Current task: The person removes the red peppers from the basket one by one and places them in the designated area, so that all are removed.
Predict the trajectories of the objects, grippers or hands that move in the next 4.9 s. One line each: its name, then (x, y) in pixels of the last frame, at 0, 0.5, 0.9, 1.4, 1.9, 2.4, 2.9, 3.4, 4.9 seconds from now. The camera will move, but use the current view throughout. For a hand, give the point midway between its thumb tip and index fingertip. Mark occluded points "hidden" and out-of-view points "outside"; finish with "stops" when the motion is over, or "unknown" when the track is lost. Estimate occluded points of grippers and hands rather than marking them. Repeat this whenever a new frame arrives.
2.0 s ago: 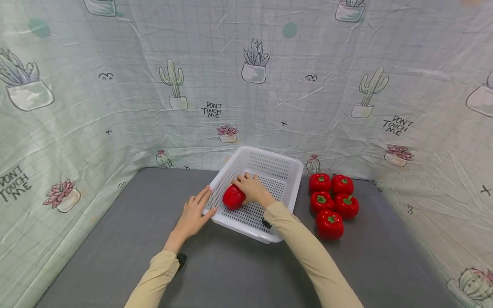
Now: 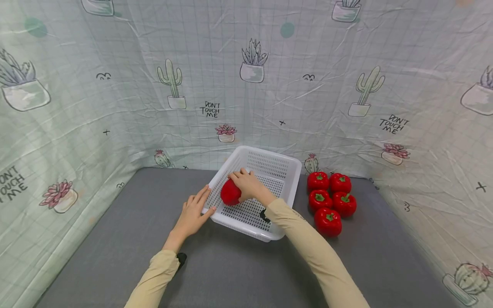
red bell pepper: (231, 192) (233, 186) (247, 183) (266, 189) (288, 194) (312, 203) (328, 211) (347, 210) (352, 218)
right hand: (231, 190) (231, 185) (245, 184) (266, 189) (287, 196) (312, 204) (329, 210) (347, 212) (351, 217)

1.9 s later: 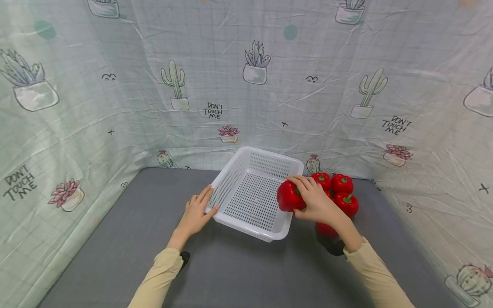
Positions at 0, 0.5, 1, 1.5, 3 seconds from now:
red bell pepper: (290, 196) (314, 205) (331, 213) (349, 212) (354, 219)
right hand: (290, 197) (314, 206) (331, 212) (349, 214) (353, 219)

